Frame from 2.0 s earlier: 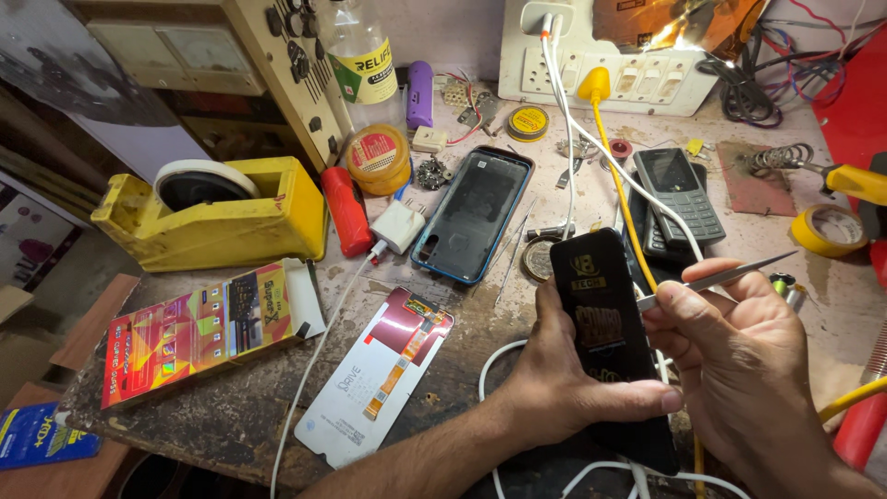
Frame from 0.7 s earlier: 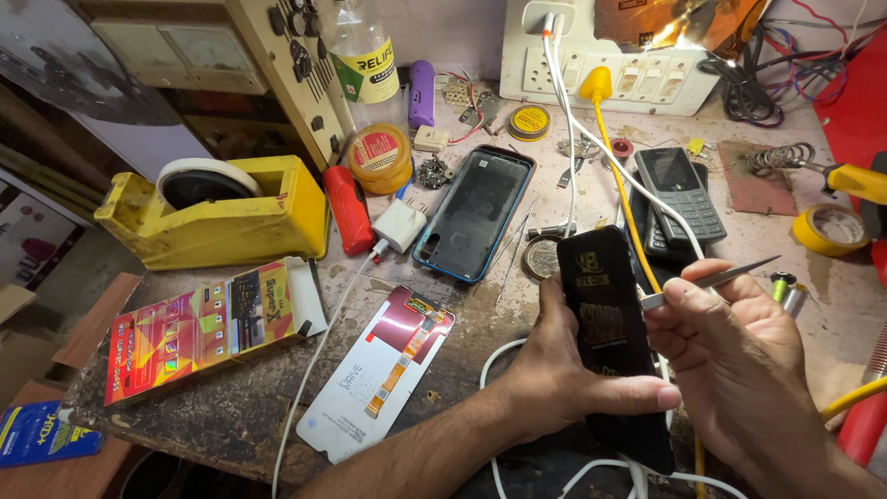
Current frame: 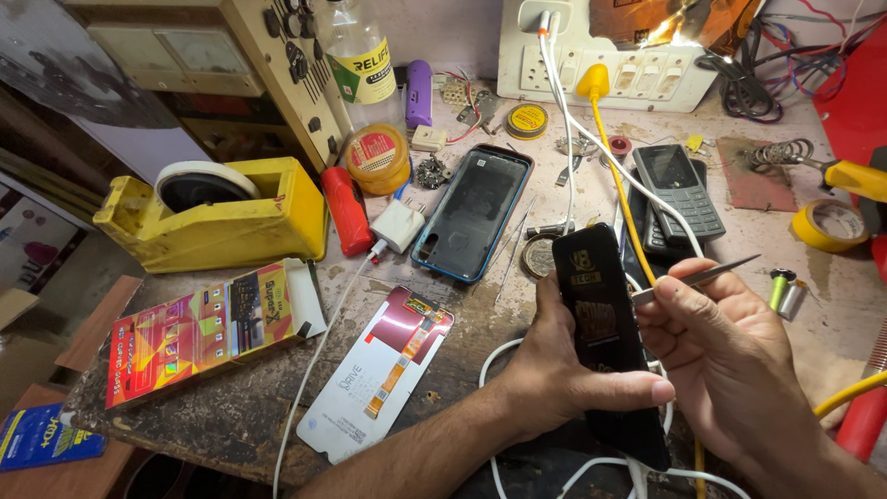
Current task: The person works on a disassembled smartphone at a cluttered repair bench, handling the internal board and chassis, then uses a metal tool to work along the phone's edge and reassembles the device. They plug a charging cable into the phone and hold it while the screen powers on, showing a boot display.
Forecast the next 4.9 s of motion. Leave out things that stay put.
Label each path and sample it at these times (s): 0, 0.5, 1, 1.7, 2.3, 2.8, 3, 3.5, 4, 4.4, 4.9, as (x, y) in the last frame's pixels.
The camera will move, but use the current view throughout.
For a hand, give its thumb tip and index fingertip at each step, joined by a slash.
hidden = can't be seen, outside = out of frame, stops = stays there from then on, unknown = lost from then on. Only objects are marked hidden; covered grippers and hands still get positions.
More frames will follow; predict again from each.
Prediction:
right hand: (681, 286)/(677, 273) (679, 286)/(679, 273) (681, 284)/(680, 272) (678, 284)/(675, 273) (676, 284)/(673, 273) (677, 284)/(674, 271) (677, 285)/(675, 271) (676, 284)/(675, 271) (676, 285)/(673, 272) (675, 285)/(673, 271) (703, 285)/(697, 278)

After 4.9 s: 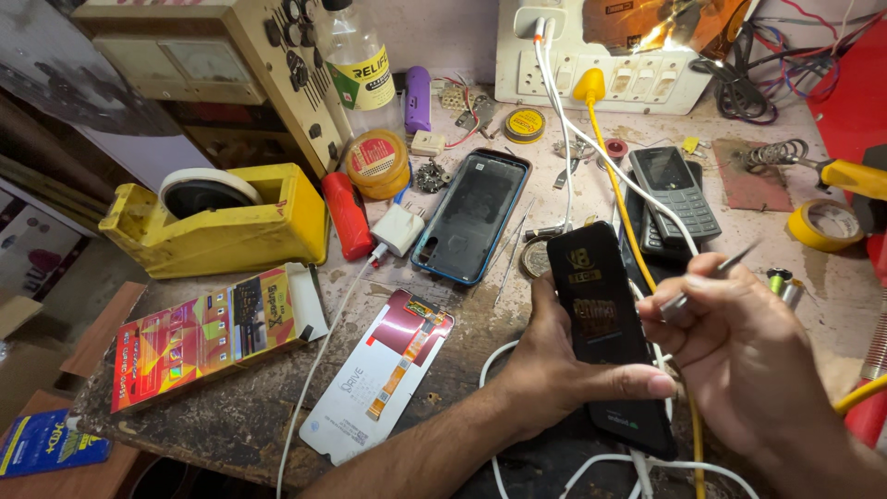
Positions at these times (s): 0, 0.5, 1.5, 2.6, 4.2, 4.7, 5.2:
black smartphone: (608, 338) (580, 309) (590, 347) (605, 366) (627, 367) (633, 379) (627, 374)
metal tweezers: (708, 279) (703, 300) (673, 316) (703, 283) (708, 317) stops
left hand: (666, 384)/(596, 280) (613, 321)/(562, 260) (532, 301)/(538, 291) (549, 326)/(547, 316) (573, 321)/(568, 318) (575, 327)/(571, 325) (572, 315)/(564, 323)
right hand: (701, 286)/(695, 279) (638, 378)/(677, 333) (635, 392)/(681, 351) (694, 299)/(666, 295) unknown

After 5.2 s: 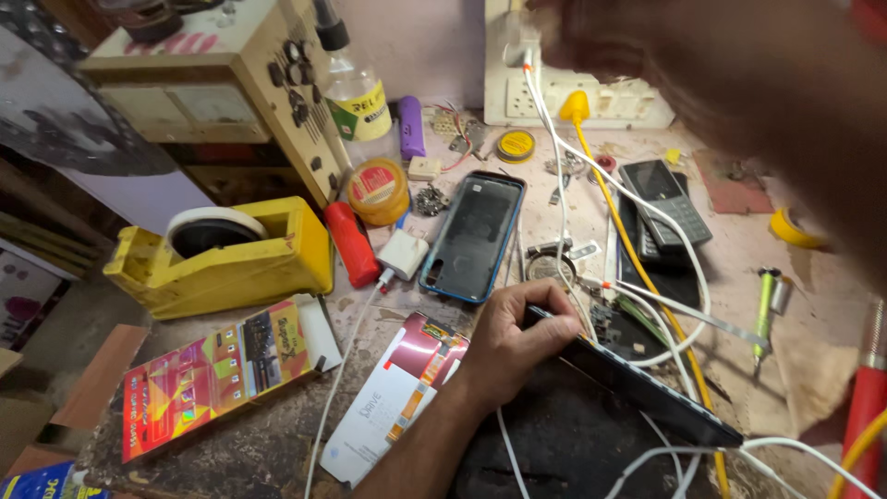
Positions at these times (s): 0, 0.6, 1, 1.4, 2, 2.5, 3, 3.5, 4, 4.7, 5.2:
small white glue tube: hidden (616, 285) (599, 310) (599, 314) (599, 311) (624, 300) (594, 293) (587, 289) (585, 284) (632, 303) (642, 330)
left hand: (575, 326)/(567, 334) (565, 332)/(565, 327) (571, 328)/(575, 333) (573, 329)/(573, 331) (570, 335)/(570, 338) (579, 324)/(585, 310) (584, 312)/(591, 307) (575, 301)/(588, 312) (578, 302)/(594, 297) (584, 338)/(586, 331) (590, 342)/(579, 343)
right hand: (585, 78)/(587, 50) (621, 305)/(607, 294) (595, 332)/(605, 317) (593, 330)/(596, 301) (598, 338)/(600, 314) (621, 314)/(608, 299) (621, 288)/(601, 277) (613, 277)/(596, 264) (654, 276)/(640, 263) (644, 320)/(639, 280) (661, 339)/(647, 315)

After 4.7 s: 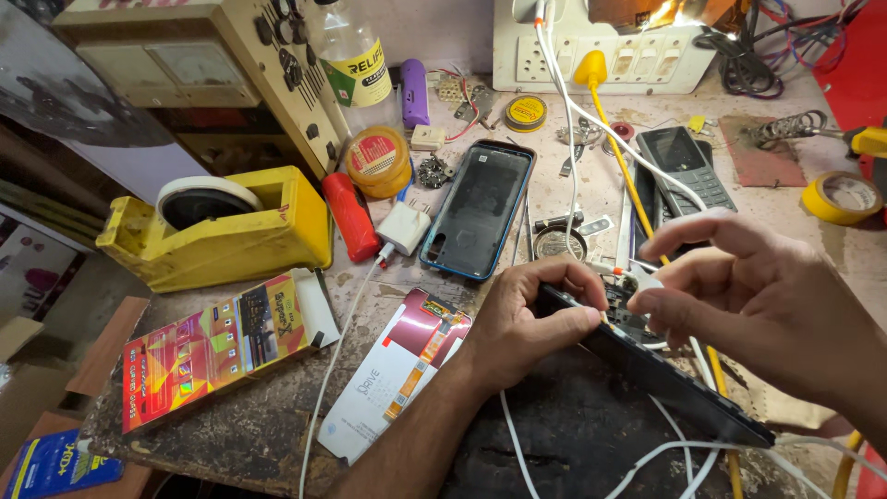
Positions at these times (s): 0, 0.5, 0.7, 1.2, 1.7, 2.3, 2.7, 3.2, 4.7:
metal tweezers: (654, 272) (654, 272) (654, 272) (654, 272) (654, 272) (654, 272) (654, 272) (654, 272) (725, 262)
small white glue tube: (646, 281) (654, 309) (653, 301) (644, 310) (644, 314) (647, 315) (657, 304) (707, 313) (747, 372)
left hand: (593, 317)/(595, 310) (600, 321)/(587, 322) (600, 318)/(586, 321) (603, 314)/(591, 322) (606, 313)/(591, 321) (609, 314)/(593, 319) (606, 312)/(594, 319) (600, 314)/(586, 322) (591, 318)/(583, 328)
right hand: (657, 299)/(654, 258) (675, 319)/(661, 294) (667, 313)/(658, 283) (655, 325)/(647, 299) (656, 319)/(648, 300) (660, 315)/(654, 299) (679, 303)/(670, 286) (727, 303)/(715, 294) (727, 274)/(703, 268)

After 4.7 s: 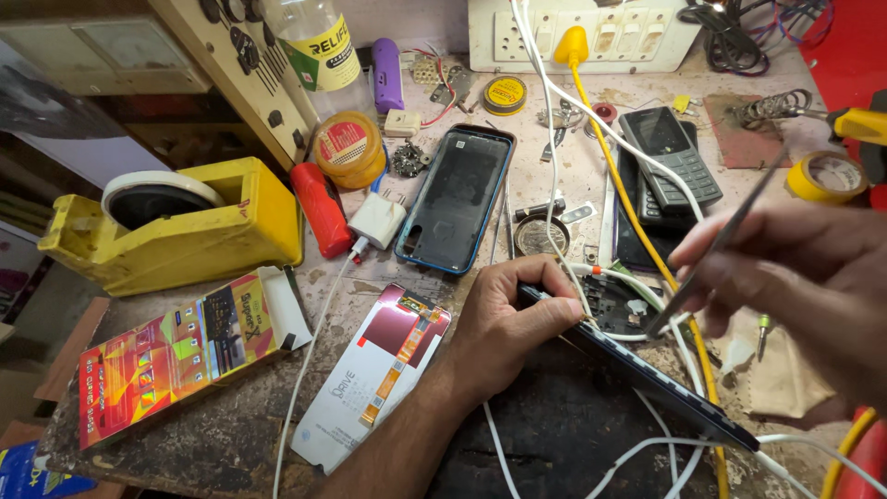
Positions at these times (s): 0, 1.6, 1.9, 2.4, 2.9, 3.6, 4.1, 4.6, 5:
metal tweezers: (712, 252) (702, 250) (686, 256) (689, 253) (695, 254) (701, 255) (699, 254) (699, 262) (694, 258)
right hand: (711, 258)/(687, 251) (687, 262)/(678, 254) (671, 271)/(661, 265) (673, 271)/(661, 263) (675, 271)/(665, 265) (692, 264)/(682, 258) (683, 276)/(670, 268) (679, 284)/(672, 270) (676, 280)/(663, 268)

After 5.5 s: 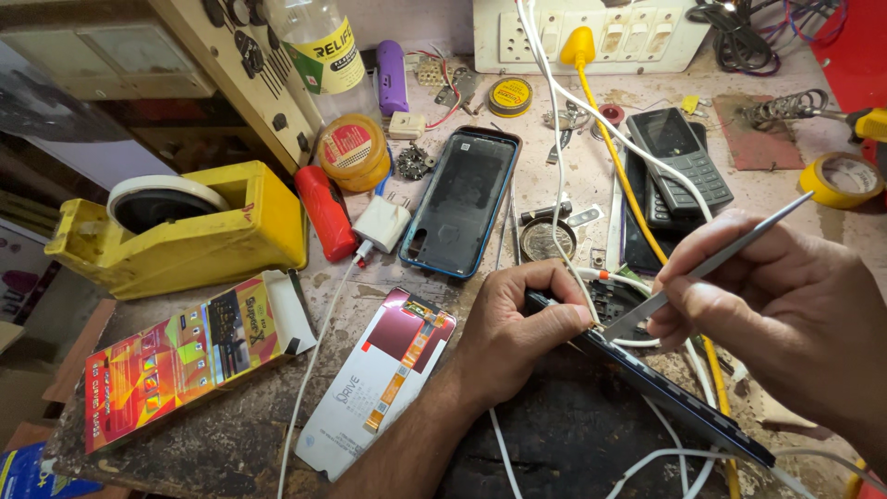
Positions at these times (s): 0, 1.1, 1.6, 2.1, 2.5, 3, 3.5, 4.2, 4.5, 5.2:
metal tweezers: (708, 263) (703, 257) (688, 266) (746, 239) (684, 276) (695, 318) (697, 301) (671, 301) (672, 300) (673, 289)
right hand: (690, 284)/(677, 276) (692, 276)/(668, 269) (669, 291)/(654, 280) (722, 254)/(704, 249) (670, 307)/(648, 303) (637, 359)/(636, 325) (648, 344)/(644, 324) (636, 336)/(628, 324) (631, 343)/(628, 325) (640, 333)/(638, 326)

